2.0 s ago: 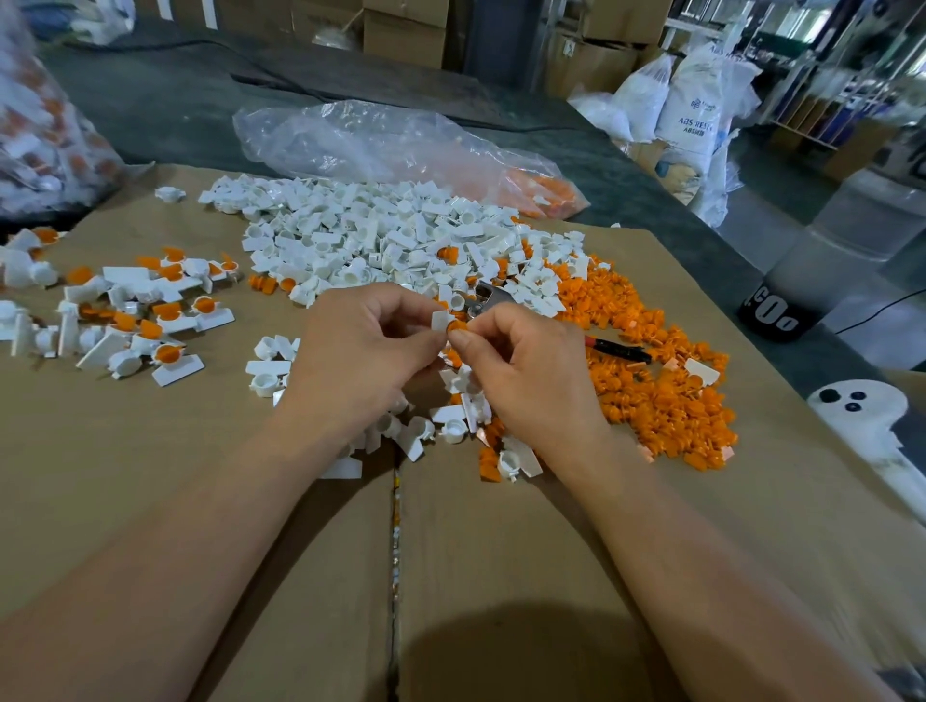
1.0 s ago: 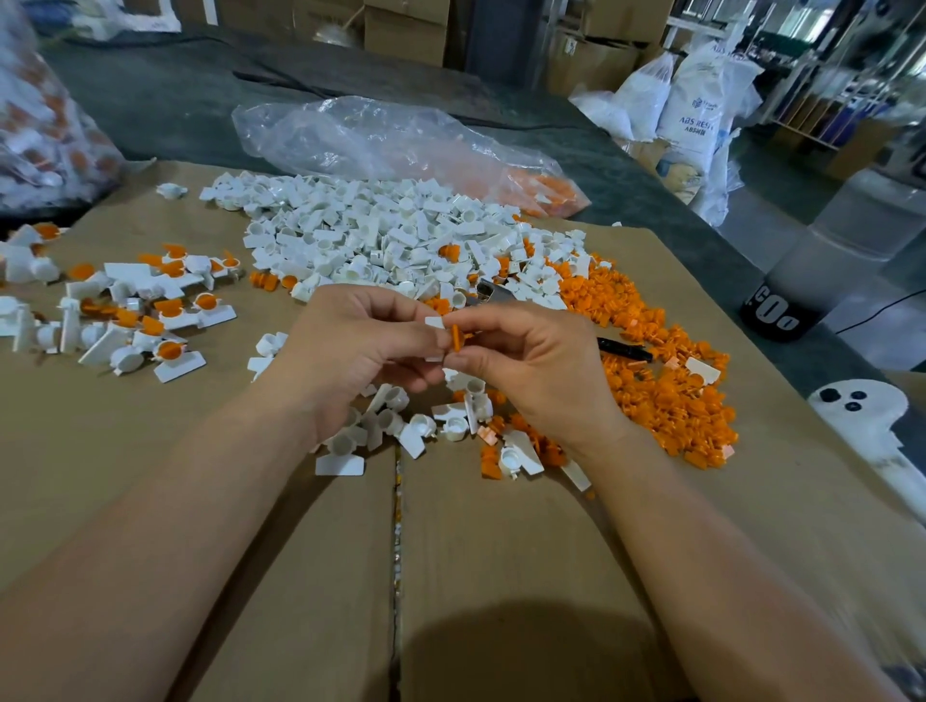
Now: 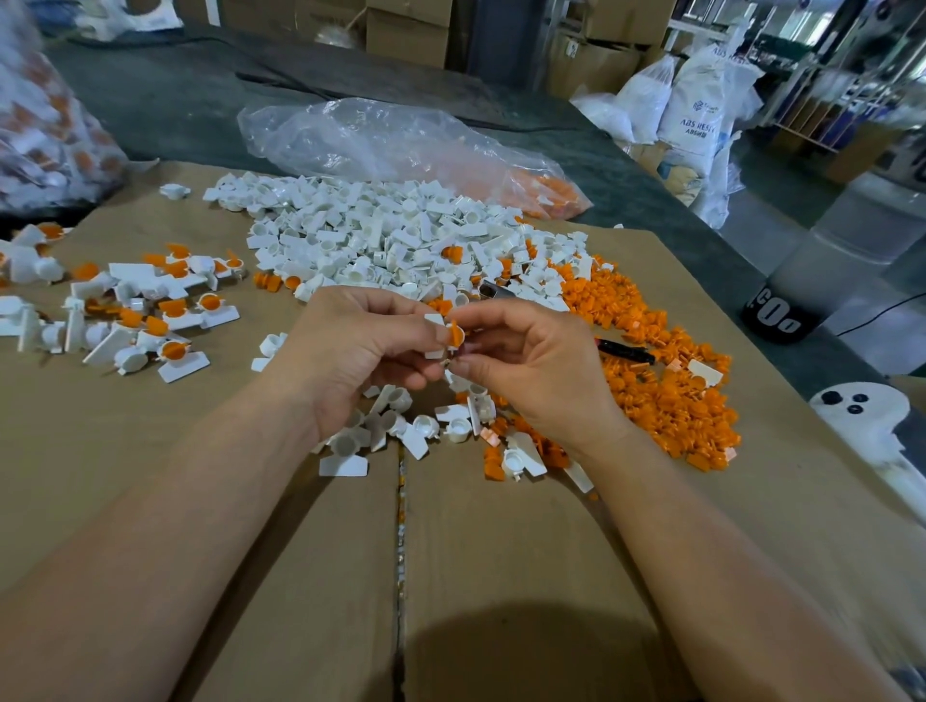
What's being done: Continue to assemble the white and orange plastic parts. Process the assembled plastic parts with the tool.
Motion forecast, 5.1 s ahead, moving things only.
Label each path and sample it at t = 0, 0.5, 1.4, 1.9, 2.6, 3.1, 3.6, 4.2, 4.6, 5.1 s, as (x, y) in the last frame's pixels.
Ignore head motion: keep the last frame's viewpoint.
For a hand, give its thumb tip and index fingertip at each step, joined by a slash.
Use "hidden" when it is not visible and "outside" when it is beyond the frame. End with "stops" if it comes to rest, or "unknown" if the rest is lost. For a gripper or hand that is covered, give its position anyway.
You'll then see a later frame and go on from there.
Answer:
pliers with wrapped red and black handles: (496, 292) (496, 292) (521, 338) (527, 331) (516, 290) (486, 314) (473, 320) (476, 317) (512, 315) (517, 325)
white plastic part: (438, 327) (439, 331) (437, 326) (430, 314) (400, 278) (394, 272) (385, 279) (392, 283) (290, 253) hidden
orange plastic insert: (456, 336) (460, 339) (454, 333) (446, 317) (419, 278) (413, 272) (403, 279) (410, 281) (265, 249) hidden
left hand: (450, 345)/(442, 335) (450, 353)/(446, 343) (447, 343)/(442, 335) (443, 324)/(438, 320) (420, 283)/(414, 278) (417, 276)/(411, 271) (404, 285)/(403, 281) (411, 288)/(401, 290) (282, 251)/(299, 254) (332, 269)/(328, 274)
right hand: (449, 364)/(448, 317) (450, 352)/(446, 297) (523, 365)/(557, 303) (544, 355)/(551, 319) (533, 337)/(522, 289) (509, 359)/(492, 317) (498, 364)/(482, 341) (488, 360)/(481, 324) (508, 350)/(533, 304) (502, 358)/(546, 304)

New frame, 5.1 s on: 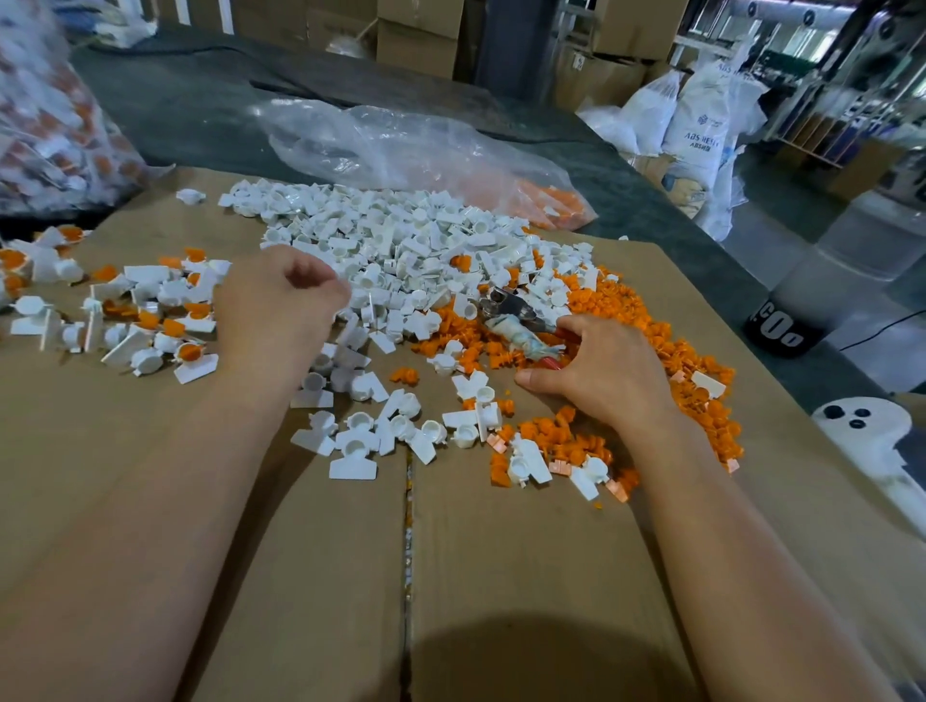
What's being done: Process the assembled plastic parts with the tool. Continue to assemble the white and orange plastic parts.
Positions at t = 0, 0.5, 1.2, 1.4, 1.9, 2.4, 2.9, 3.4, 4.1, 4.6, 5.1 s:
pliers with wrapped red and black handles: (524, 334) (524, 338) (512, 311) stops
white plastic part: hidden (376, 311) (429, 324) (427, 323) (430, 334) (431, 334) (436, 334) (451, 337) (446, 333) (450, 335) (445, 328)
left hand: (345, 276)/(341, 281) (381, 298)/(377, 303) (425, 308)/(423, 320) (440, 329)/(433, 303) (435, 343)/(435, 334) (435, 344)/(439, 332) (443, 344)/(443, 333) (458, 346)/(465, 328) (448, 353)/(455, 338) (456, 353)/(460, 340) (457, 348)/(455, 340)
right hand: (508, 367)/(552, 314) (501, 376)/(546, 318) (447, 359)/(450, 338) (463, 355)/(453, 339) (479, 364)/(463, 361) (459, 364)/(455, 342) (474, 331)/(465, 299) (461, 342)/(456, 344) (454, 356)/(448, 324) (453, 366)/(452, 328) (454, 365)/(453, 299)

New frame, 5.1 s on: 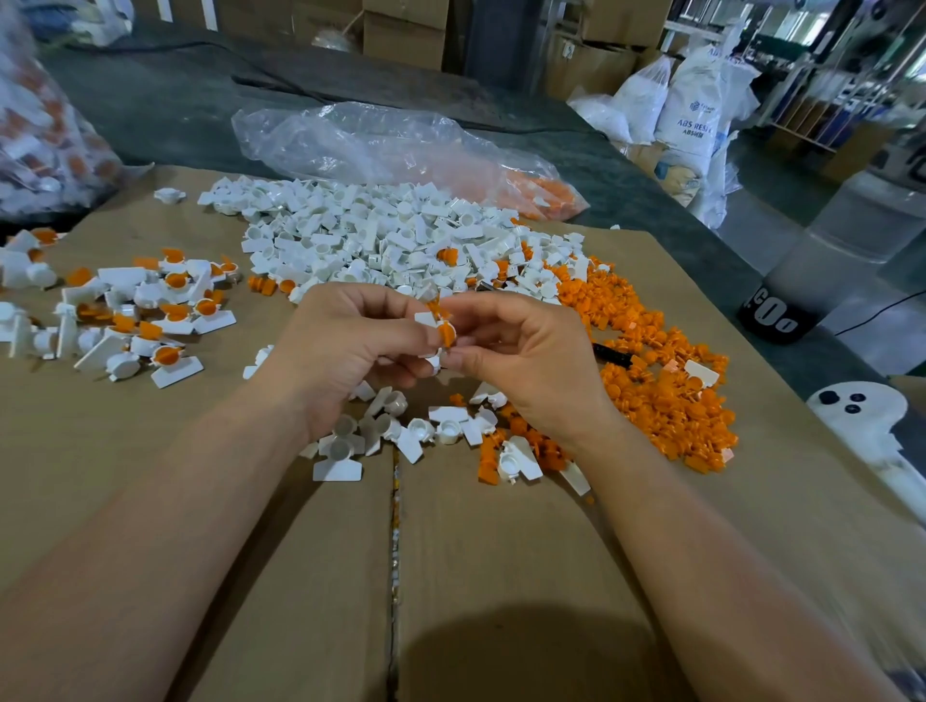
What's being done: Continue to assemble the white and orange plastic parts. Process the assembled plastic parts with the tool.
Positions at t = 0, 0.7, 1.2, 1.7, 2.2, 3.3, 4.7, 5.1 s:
pliers with wrapped red and black handles: (609, 355) (609, 355) (609, 355) (609, 355) (609, 355) (517, 327) (487, 317) (472, 317)
white plastic part: (428, 323) (426, 323) (432, 332) (430, 335) (420, 316) (408, 297) (387, 276) (376, 279)
orange plastic insert: (446, 333) (444, 332) (453, 342) (450, 347) (438, 322) (426, 302) (408, 277) (397, 280)
left hand: (442, 343)/(438, 335) (442, 346)/(434, 334) (449, 356)/(444, 347) (444, 359)/(440, 350) (435, 335)/(427, 325) (426, 309)/(417, 301) (407, 282)/(400, 276) (398, 284)/(390, 280)
right hand: (439, 360)/(436, 293) (432, 360)/(431, 301) (442, 357)/(443, 301) (441, 360)/(436, 325) (505, 320)/(527, 269) (534, 365)/(558, 320) (511, 356)/(495, 317) (501, 357)/(481, 338)

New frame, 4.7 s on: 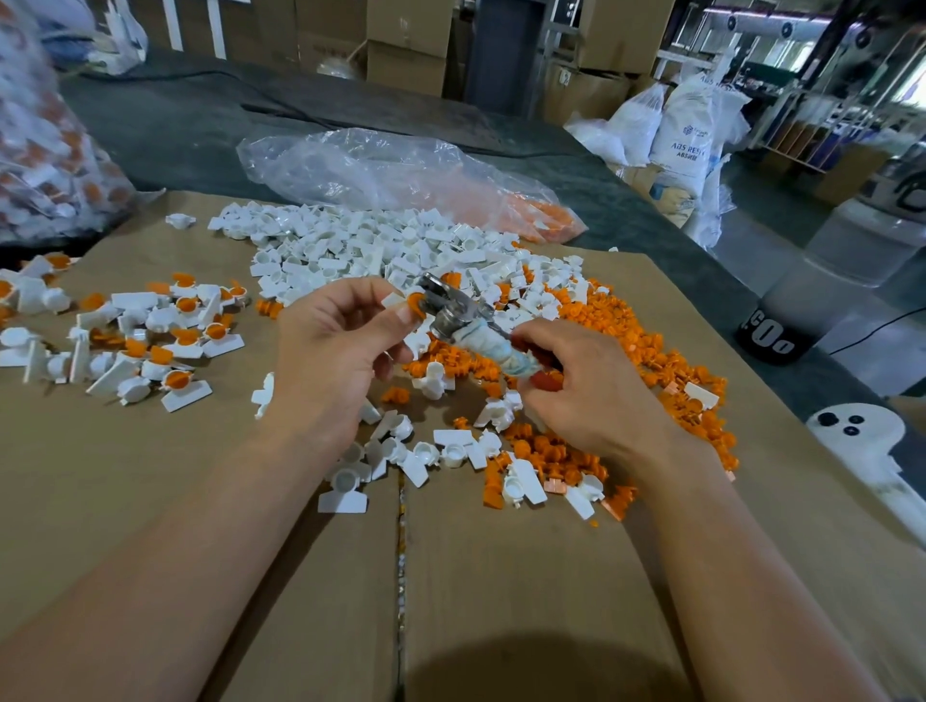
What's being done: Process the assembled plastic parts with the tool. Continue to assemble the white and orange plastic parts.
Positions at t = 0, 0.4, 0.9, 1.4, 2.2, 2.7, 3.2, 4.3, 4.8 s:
pliers with wrapped red and black handles: (492, 343) (478, 344) (473, 346) (522, 333) (530, 346) (528, 349) (515, 320) stops
white plastic part: (395, 302) (384, 305) (381, 306) (293, 278) hidden hidden hidden hidden hidden
orange plastic insert: (415, 304) (404, 306) (402, 310) (296, 267) hidden hidden hidden hidden hidden
white plastic part: hidden hidden hidden hidden hidden hidden (421, 351) (437, 352) (441, 358)
left hand: (414, 309)/(408, 303) (405, 310)/(398, 307) (401, 307)/(397, 304) (299, 269)/(330, 290) (337, 344)/(326, 326) (348, 321)/(345, 323) (441, 360)/(437, 340) (445, 359)/(440, 360) (442, 375)/(445, 363)
right hand: (515, 379)/(498, 341) (505, 380)/(485, 361) (499, 381)/(491, 368) (512, 360)/(540, 316) (513, 373)/(558, 333) (508, 375)/(565, 333) (464, 382)/(474, 378) (462, 348)/(454, 343) (456, 365)/(463, 376)

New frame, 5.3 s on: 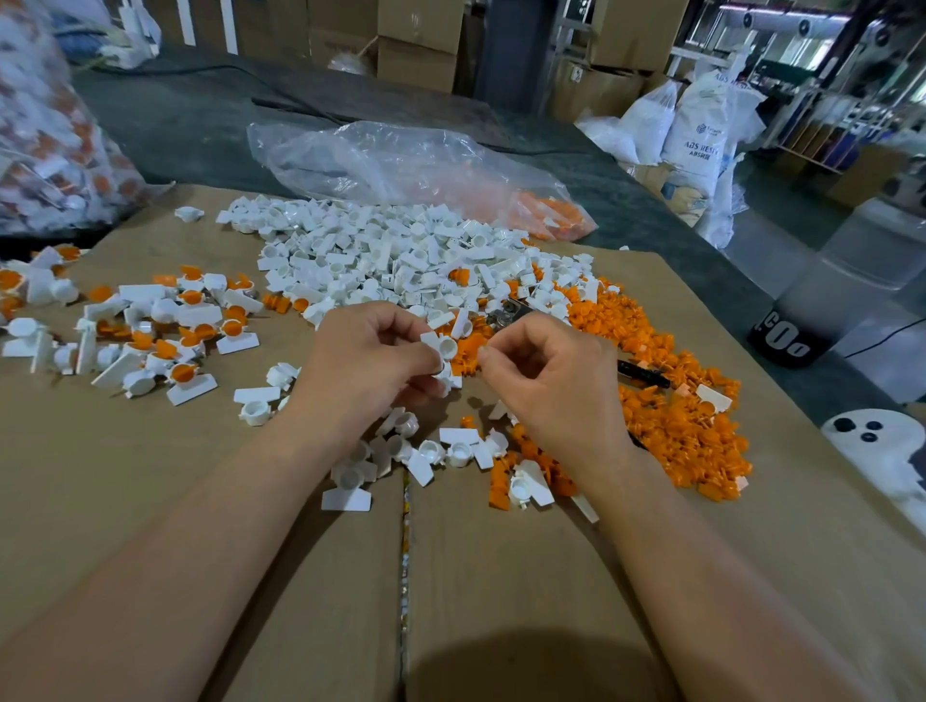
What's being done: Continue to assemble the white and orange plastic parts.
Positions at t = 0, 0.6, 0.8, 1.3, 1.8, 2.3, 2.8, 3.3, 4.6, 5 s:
orange plastic insert: hidden hidden hidden hidden hidden (515, 327) (460, 350) (457, 347) (458, 355) (460, 358)
left hand: (439, 363)/(436, 347) (436, 360)/(434, 343) (437, 360)/(435, 342) (438, 364)/(436, 347) (438, 365)/(436, 348) (440, 367)/(438, 354) (450, 368)/(442, 355) (446, 361)/(444, 349) (447, 365)/(446, 364) (451, 371)/(448, 368)
right hand: (481, 346)/(484, 360) (589, 326)/(573, 323) (604, 344)/(585, 337) (564, 316)/(559, 319) (481, 365)/(478, 351) (504, 331)/(506, 320) (455, 356)/(457, 353) (458, 348)/(458, 348) (451, 376)/(449, 313) (455, 373)/(450, 315)

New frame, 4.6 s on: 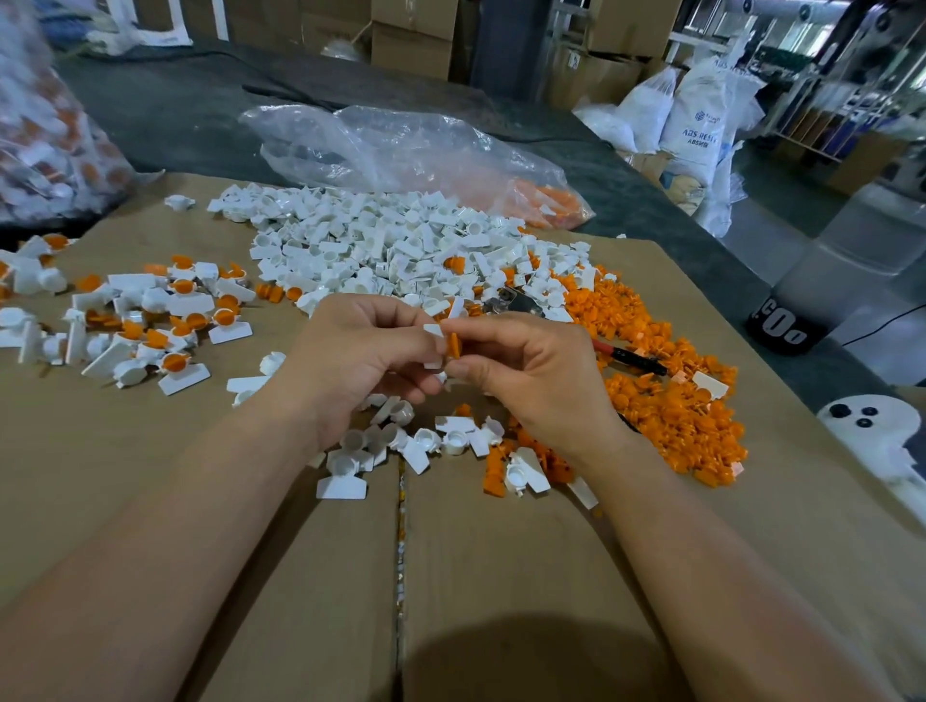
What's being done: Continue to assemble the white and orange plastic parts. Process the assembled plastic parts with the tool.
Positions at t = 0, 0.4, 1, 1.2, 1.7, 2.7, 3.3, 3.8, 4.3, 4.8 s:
pliers with wrapped red and black handles: (521, 305) (521, 305) (521, 305) (521, 305) (521, 305) (521, 305) (543, 342) (571, 271) (492, 322) (498, 329)
white plastic part: (435, 336) (436, 338) (439, 337) (435, 336) (436, 335) (438, 345) (428, 328) (413, 302) (388, 276) (393, 280)
orange plastic insert: (453, 343) (455, 345) (456, 349) (453, 345) (455, 344) (455, 351) (445, 334) (431, 303) (409, 275) (416, 282)
left hand: (442, 353)/(441, 352) (447, 358)/(443, 355) (450, 358)/(446, 355) (446, 355)/(445, 352) (448, 354)/(447, 351) (450, 365)/(447, 361) (441, 344)/(433, 336) (431, 306)/(419, 306) (405, 278)/(398, 276) (415, 285)/(406, 280)
right hand: (447, 364)/(444, 300) (451, 361)/(445, 301) (452, 362)/(449, 298) (451, 366)/(446, 298) (448, 365)/(448, 298) (445, 367)/(440, 319) (531, 400)/(578, 322) (577, 312)/(577, 275) (487, 360)/(492, 311) (491, 374)/(487, 339)

